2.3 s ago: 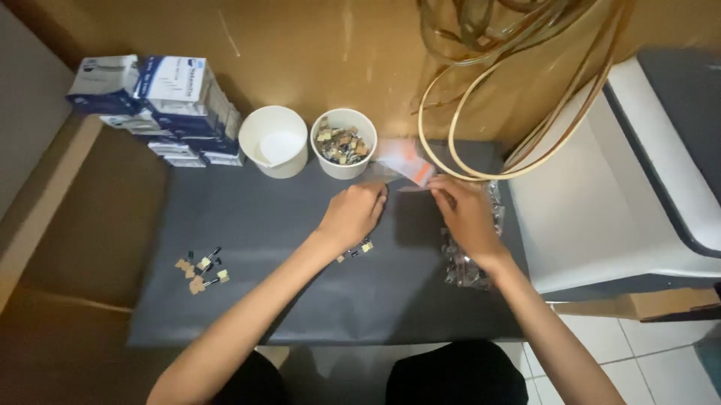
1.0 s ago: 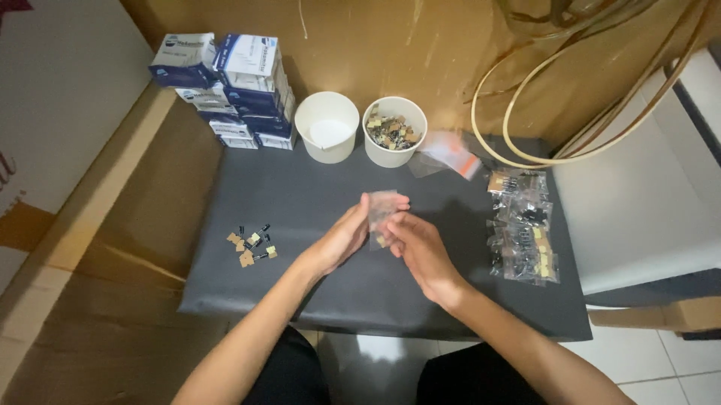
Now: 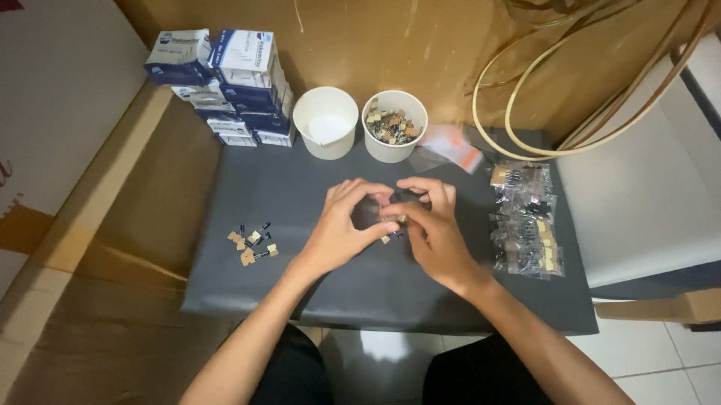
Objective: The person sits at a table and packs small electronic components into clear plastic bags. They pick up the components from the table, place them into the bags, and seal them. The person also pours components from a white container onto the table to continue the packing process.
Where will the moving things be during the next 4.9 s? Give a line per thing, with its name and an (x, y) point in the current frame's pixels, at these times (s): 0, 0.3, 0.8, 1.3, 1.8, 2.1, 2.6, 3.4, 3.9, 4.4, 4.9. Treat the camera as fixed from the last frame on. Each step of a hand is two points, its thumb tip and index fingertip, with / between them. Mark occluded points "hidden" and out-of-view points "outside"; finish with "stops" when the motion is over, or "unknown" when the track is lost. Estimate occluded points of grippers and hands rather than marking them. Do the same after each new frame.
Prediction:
small clear zip bag: (389, 208) (389, 211) (390, 191) (390, 192) (386, 209) (387, 209) (371, 200) (363, 200) (371, 211) (372, 210) (371, 219)
small tan and black component: hidden hidden hidden hidden hidden hidden hidden hidden (407, 222) (405, 217) (401, 200)
left hand: (397, 231)/(393, 196) (401, 232)/(398, 200) (367, 189)/(368, 191) (381, 210)/(370, 164) (393, 226)/(399, 194) (392, 223)/(397, 192) (379, 213)/(381, 182) (359, 182)/(380, 176) (364, 190)/(391, 187) (368, 192)/(391, 201) (376, 199)/(394, 216)
right hand: (413, 215)/(383, 214) (391, 223)/(379, 218) (414, 196)/(394, 199) (411, 196)/(393, 198) (389, 219)/(376, 211) (391, 219)/(378, 207) (397, 211)/(384, 197) (418, 221)/(417, 219) (417, 227)/(417, 224) (416, 224)/(419, 217) (414, 205)/(415, 200)

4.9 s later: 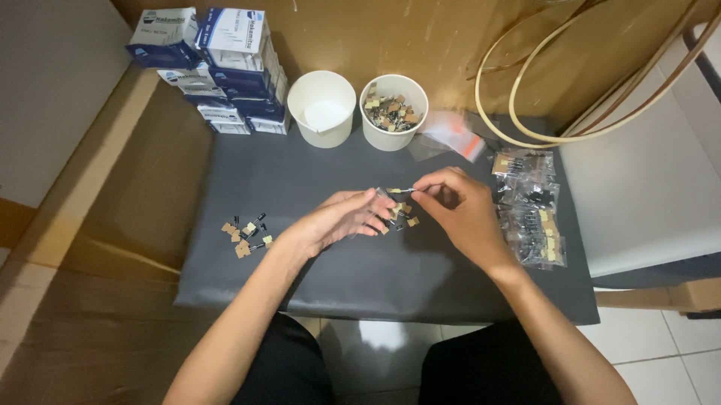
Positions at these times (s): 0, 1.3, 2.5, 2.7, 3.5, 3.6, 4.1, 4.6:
small clear zip bag: (370, 209) (372, 212) (374, 225) (378, 228) (354, 198) (353, 194) stops
small tan and black component: (401, 190) (369, 216) hidden hidden (350, 216) (348, 213) stops
left hand: (375, 189)/(394, 206) (378, 194)/(394, 213) (390, 210)/(402, 227) (394, 220)/(403, 237) (353, 173)/(381, 182) (350, 169)/(377, 177) (344, 166)/(374, 171) (343, 167)/(375, 171)
right hand: (414, 195)/(416, 190) (395, 214)/(385, 212) (380, 243)/(393, 245) (376, 251)/(398, 253) (410, 204)/(403, 196) (406, 204)/(399, 196) (379, 208)/(381, 197) (389, 208)/(387, 205)

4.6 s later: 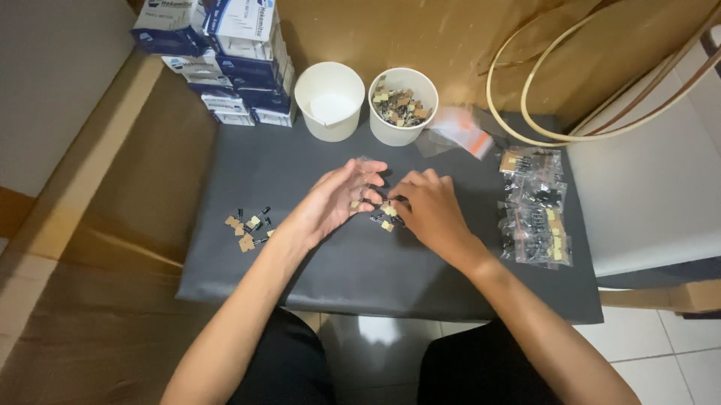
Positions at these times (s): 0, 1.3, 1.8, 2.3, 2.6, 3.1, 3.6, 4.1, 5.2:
small clear zip bag: (357, 186) (371, 207) (371, 214) (374, 215) (373, 211) (375, 213) (377, 213) (379, 204) (362, 188)
small tan and black component: (355, 204) (359, 223) (360, 226) (365, 229) (366, 226) (366, 228) hidden hidden (363, 205)
small tan and black component: hidden (393, 191) (382, 204) (378, 215) (373, 215) (374, 218) (376, 219) hidden hidden
left hand: (352, 161)/(382, 166) (374, 182)/(398, 201) (378, 191)/(396, 212) (386, 191)/(398, 211) (381, 187)/(395, 206) (382, 191)/(397, 212) (385, 190)/(398, 211) (380, 179)/(407, 197) (354, 165)/(380, 165)
right hand: (395, 203)/(394, 201) (398, 196)/(399, 189) (395, 202)/(394, 199) (397, 203)/(385, 204) (403, 209)/(383, 205) (390, 215)/(375, 215) (392, 217)/(381, 214) (380, 219)/(384, 180) (423, 202)/(413, 193)

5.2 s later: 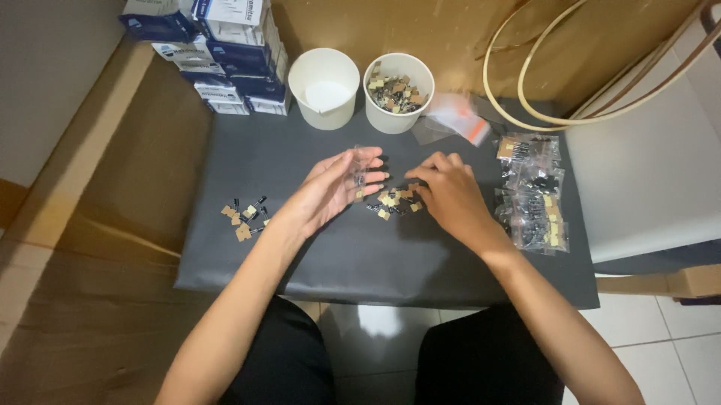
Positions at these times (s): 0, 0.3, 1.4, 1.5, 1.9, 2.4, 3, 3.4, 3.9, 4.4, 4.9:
small clear zip bag: (358, 175) (361, 178) (376, 195) (377, 197) (374, 201) (373, 204) (374, 205) (374, 206) (374, 201) (370, 207) (370, 189)
small tan and black component: (412, 187) (402, 186) (401, 175) (399, 178) (386, 186) (378, 197) hidden hidden hidden hidden hidden
left hand: (349, 152)/(377, 153) (353, 153)/(382, 156) (374, 170)/(402, 191) (378, 177)/(400, 195) (381, 182)/(401, 194) (383, 183)/(400, 196) (384, 180)/(400, 199) (388, 181)/(401, 200) (386, 177)/(400, 197) (385, 178)/(400, 204) (373, 165)/(399, 178)
right hand: (421, 191)/(411, 181) (405, 192)/(400, 188) (405, 174)/(415, 170) (401, 178)/(411, 171) (395, 186)/(396, 183) (392, 191)/(387, 183) (387, 201)/(390, 189) (381, 204)/(384, 197) (382, 205)/(383, 198) (383, 212)/(378, 205) (402, 178)/(406, 170)

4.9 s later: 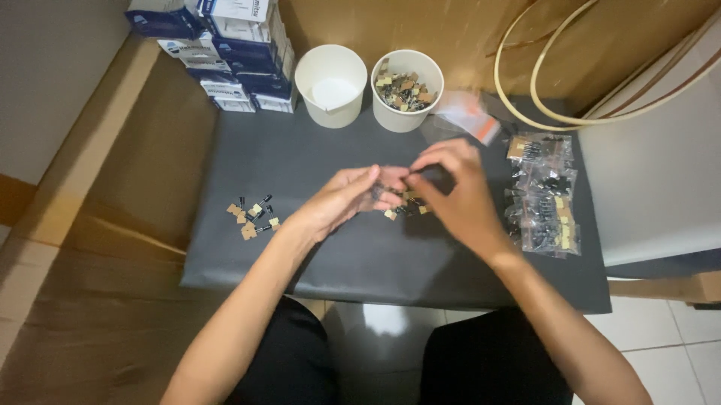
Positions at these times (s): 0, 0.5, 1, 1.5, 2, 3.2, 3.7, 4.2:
small clear zip bag: (375, 189) (366, 177) (371, 181) (382, 192) (382, 195) (383, 202) (382, 200) (383, 192)
small tan and black component: hidden (400, 194) (399, 185) (413, 172) (403, 180) hidden hidden hidden
left hand: (379, 164)/(405, 178) (362, 149)/(392, 161) (365, 154)/(396, 166) (377, 166)/(404, 177) (384, 172)/(408, 186) (390, 182)/(408, 196) (388, 175)/(406, 194) (389, 174)/(408, 176)
right hand: (409, 177)/(413, 169) (409, 200)/(404, 198) (410, 193)/(405, 188) (419, 173)/(430, 165) (412, 179)/(416, 174) (405, 190)/(389, 191) (411, 196)/(387, 191) (404, 198)/(389, 194)

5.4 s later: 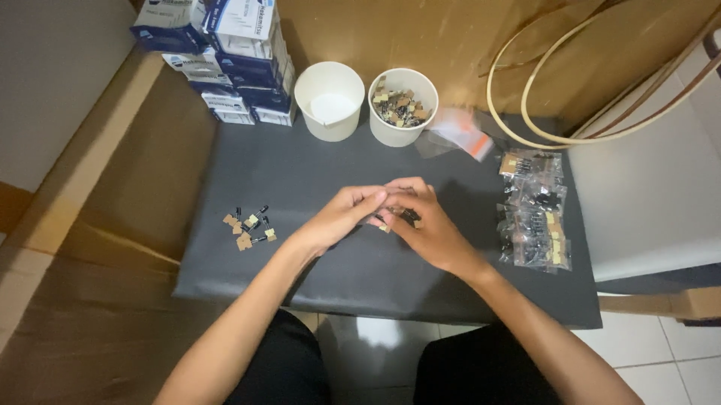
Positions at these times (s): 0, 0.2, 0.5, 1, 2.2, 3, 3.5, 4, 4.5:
small clear zip bag: (376, 211) (375, 214) (372, 218) (384, 202) (392, 196) (389, 200) (394, 196) (379, 208) (380, 207)
left hand: (391, 190)/(406, 195) (390, 194)/(406, 198) (392, 193)/(409, 191) (387, 198)/(403, 188) (389, 196)/(393, 189) (382, 195)/(386, 196) (387, 208)/(387, 196) (394, 226)/(398, 213) (392, 224)/(396, 215)
right hand: (386, 220)/(386, 221) (383, 224)/(389, 221) (378, 219)/(384, 216) (398, 198)/(394, 195) (397, 199)/(397, 189) (391, 218)/(387, 196) (395, 213)/(394, 197) (394, 214)/(390, 201) (392, 216)/(388, 203)

